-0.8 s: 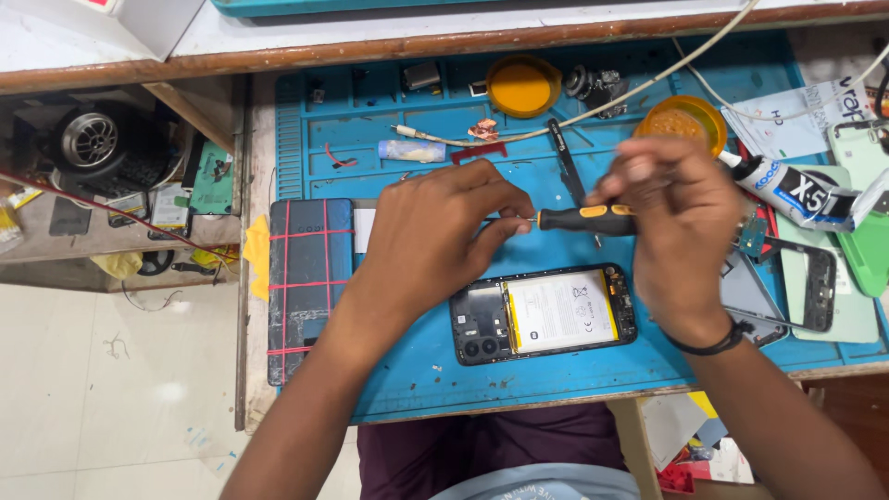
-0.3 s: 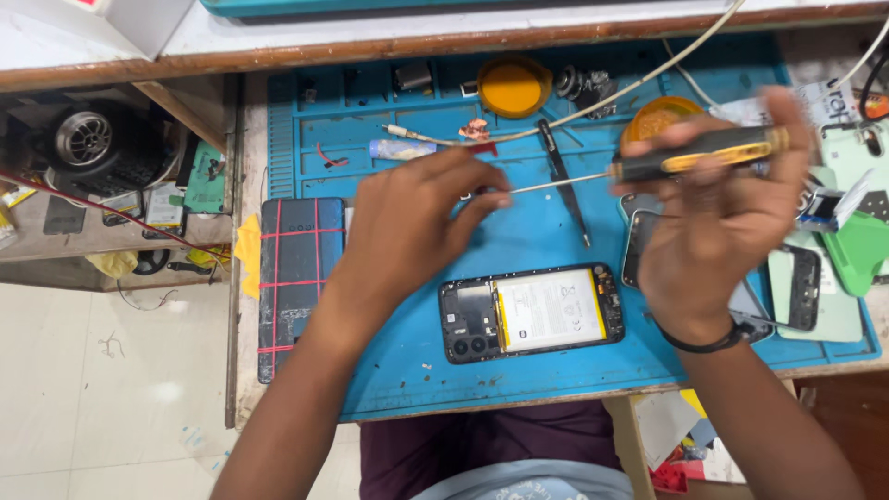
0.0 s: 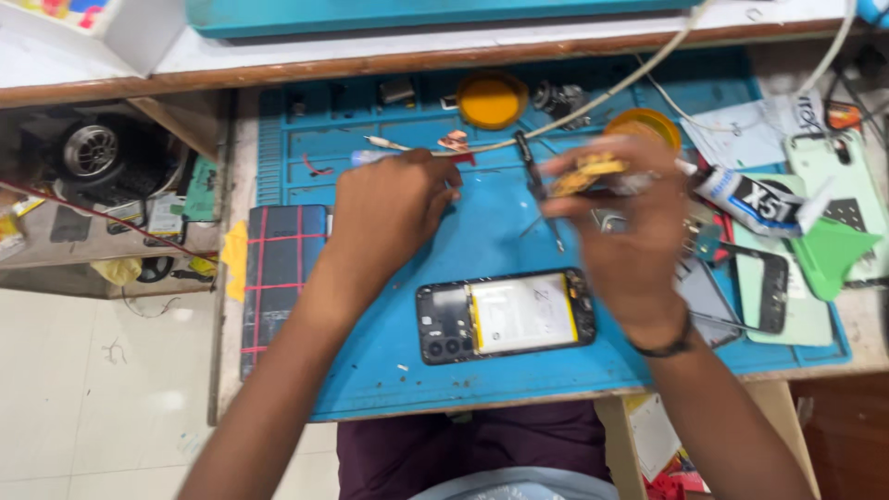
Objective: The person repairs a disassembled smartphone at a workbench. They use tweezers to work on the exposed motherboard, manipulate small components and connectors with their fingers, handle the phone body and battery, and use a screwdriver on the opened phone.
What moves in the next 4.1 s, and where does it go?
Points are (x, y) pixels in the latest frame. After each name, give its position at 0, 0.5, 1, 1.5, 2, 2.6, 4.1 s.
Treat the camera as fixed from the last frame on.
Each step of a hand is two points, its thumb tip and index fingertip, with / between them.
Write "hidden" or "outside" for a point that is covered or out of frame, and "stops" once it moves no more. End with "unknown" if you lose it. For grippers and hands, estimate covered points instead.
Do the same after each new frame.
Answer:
black and yellow screwdriver: (581, 181) (559, 192) (593, 180) (618, 194) (623, 211) (580, 240) (634, 211)
left hand: (449, 193)/(448, 189) (457, 179)/(455, 180) (461, 170)/(461, 167) (471, 229)/(476, 224) (469, 239)/(472, 234) (467, 257)/(468, 248) (475, 256)/(478, 250)
right hand: (558, 197)/(604, 156) (525, 214)/(562, 157) (574, 187)/(631, 140) (629, 225)/(708, 165) (620, 245)/(707, 186) (570, 275)/(653, 200) (625, 237)/(720, 176)

